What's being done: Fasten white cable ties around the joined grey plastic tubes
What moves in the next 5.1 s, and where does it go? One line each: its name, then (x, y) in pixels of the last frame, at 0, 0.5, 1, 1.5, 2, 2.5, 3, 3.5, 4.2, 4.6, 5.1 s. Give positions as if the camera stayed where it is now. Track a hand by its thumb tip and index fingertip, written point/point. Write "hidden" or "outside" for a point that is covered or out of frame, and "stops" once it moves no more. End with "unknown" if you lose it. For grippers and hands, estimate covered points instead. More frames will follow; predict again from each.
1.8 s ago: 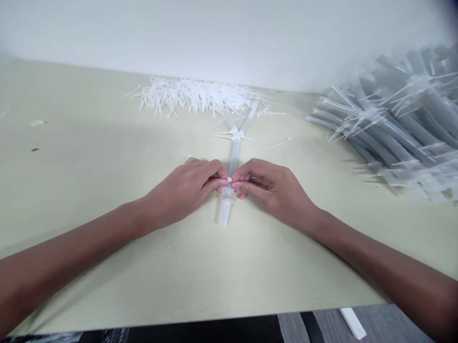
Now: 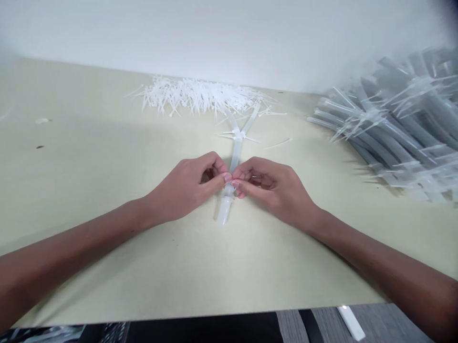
left hand: (231, 174)/(224, 181) (232, 178)/(223, 186) (224, 181)/(218, 186) (222, 180)/(217, 184) (235, 178)/(224, 189) (229, 177)/(216, 188) (224, 180)/(212, 185) (222, 181)/(212, 186) (220, 182)/(210, 186) (222, 182)/(210, 187) (224, 178)/(216, 188)
right hand: (235, 185)/(235, 183) (236, 185)/(234, 186) (240, 192)/(238, 189) (243, 195)/(241, 192) (241, 192)/(242, 190) (238, 187)/(239, 187) (237, 190)/(246, 193) (237, 191)/(248, 194) (238, 193)/(248, 194) (238, 191)/(246, 195) (237, 169)/(250, 185)

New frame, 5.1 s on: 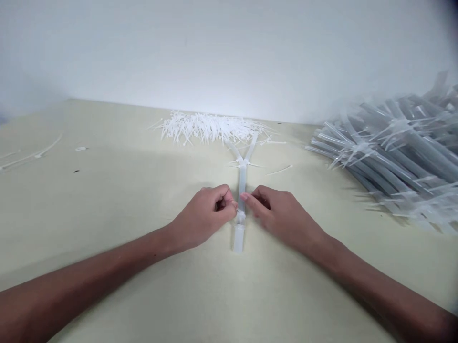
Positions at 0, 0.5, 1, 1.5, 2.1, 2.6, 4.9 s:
Y-shaped grey plastic tube assembly: (243, 181) (236, 181) (250, 160) (276, 146) (276, 144) (296, 145) (271, 142)
white cable tie: (238, 212) (245, 216) (244, 202) (241, 202) (234, 201) (238, 197) (244, 181)
left hand: (232, 204)/(224, 213) (240, 212)/(229, 220) (248, 204)/(236, 204) (245, 209)/(235, 207) (248, 206)/(255, 213) (241, 196)/(232, 202) unknown
right hand: (243, 196)/(255, 210) (241, 203)/(252, 219) (244, 191)/(251, 196) (243, 193)/(249, 194) (247, 196)/(249, 198) (252, 192)/(251, 191) (251, 172)/(255, 172)

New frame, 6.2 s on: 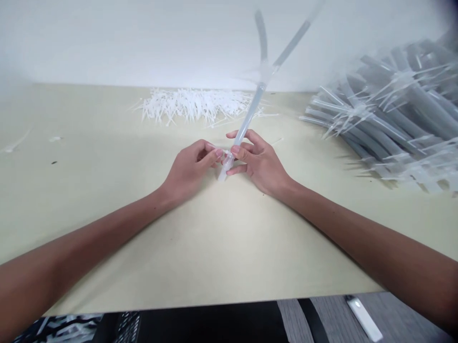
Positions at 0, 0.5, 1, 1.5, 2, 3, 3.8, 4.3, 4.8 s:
Y-shaped grey plastic tube assembly: (256, 98) (255, 111) (241, 132) (242, 135) (244, 134) (250, 125) (232, 135) (286, 122) (284, 132)
white cable tie: (225, 152) (222, 158) (225, 162) (224, 165) (224, 167) (232, 156) (244, 167) (224, 163) (225, 166)
left hand: (224, 150)/(220, 158) (229, 159)/(223, 159) (227, 160)/(220, 166) (226, 167)/(222, 166) (229, 182)/(221, 168) (228, 184)/(225, 159) (250, 235)/(243, 183) (222, 168)/(219, 167) (222, 173)/(224, 166)
right hand: (235, 146)/(231, 136) (230, 155)/(229, 137) (235, 154)/(238, 123) (233, 157)/(225, 158) (232, 161)/(228, 158) (244, 148)/(249, 140) (246, 156)/(224, 145) (239, 154)/(242, 145) (245, 149)/(240, 154)

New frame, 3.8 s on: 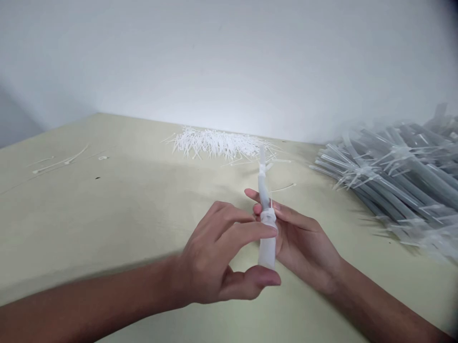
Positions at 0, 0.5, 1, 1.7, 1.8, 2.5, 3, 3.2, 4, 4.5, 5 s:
Y-shaped grey plastic tube assembly: (263, 189) (305, 182) (302, 188) (307, 191) (307, 191) (309, 181) (295, 182) (298, 183) (303, 181) (290, 185) (308, 182)
white cable tie: (268, 213) (247, 205) (247, 207) (244, 208) (244, 206) (245, 208) (245, 211) (247, 215) (257, 201) (307, 197) (262, 200)
left hand: (286, 284)/(277, 234) (246, 209)/(242, 207) (244, 213)/(245, 207) (248, 214)/(244, 209) (247, 213)/(244, 209) (244, 202)/(238, 208) (240, 209)/(234, 217) (242, 217)/(238, 228) (246, 215)/(248, 201) (278, 307)/(303, 234) (249, 219)/(249, 200)
right hand: (271, 204)/(251, 191) (263, 200)/(265, 192) (267, 196)/(262, 199) (266, 199)/(262, 203) (266, 199)/(263, 203) (258, 205)/(263, 200) (253, 211)/(261, 203) (254, 214)/(262, 205) (267, 202)/(268, 187) (306, 200)/(268, 175) (270, 200)/(274, 190)

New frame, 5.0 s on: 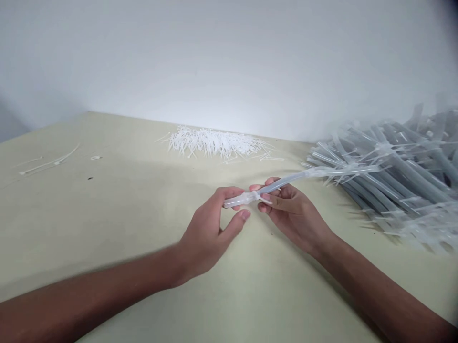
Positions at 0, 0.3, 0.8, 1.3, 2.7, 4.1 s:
Y-shaped grey plastic tube assembly: (298, 176) (298, 177) (304, 186) (311, 186) (271, 189) (296, 162)
white cable tie: (256, 195) (244, 200) (239, 204) (239, 202) (296, 209) (243, 210)
left hand: (244, 214)/(243, 196) (238, 207)/(239, 200) (244, 209)/(240, 205) (244, 205)/(241, 209) outside/(313, 278) (239, 212)/(236, 220)
right hand: (263, 196)/(267, 185) (260, 192)/(257, 192) (259, 199)/(255, 196) (259, 200)/(258, 197) (283, 189)/(271, 196) (250, 208)/(258, 197)

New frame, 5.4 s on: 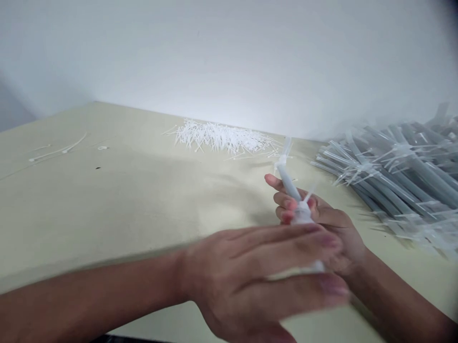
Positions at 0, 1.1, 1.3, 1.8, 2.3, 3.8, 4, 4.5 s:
Y-shaped grey plastic tube assembly: (288, 183) (337, 184) (336, 185) (326, 176) (319, 168) (248, 197) (253, 210) (256, 221)
white cable tie: (304, 203) (253, 200) (253, 200) (252, 203) (266, 207) (256, 274) (252, 289) (229, 295)
left hand: outside/(335, 307) (257, 203)/(258, 201) (256, 203)/(257, 202) (249, 196)/(245, 201) (255, 215)/(269, 217) (255, 183)/(260, 194) (266, 195)/(263, 214) (268, 207)/(267, 223)
right hand: (301, 203)/(273, 179) (273, 200)/(273, 194) (272, 199)/(271, 195) (268, 198)/(268, 194) (275, 193)/(273, 196) (251, 251)/(256, 251) (276, 189)/(261, 197) (284, 185)/(266, 188)

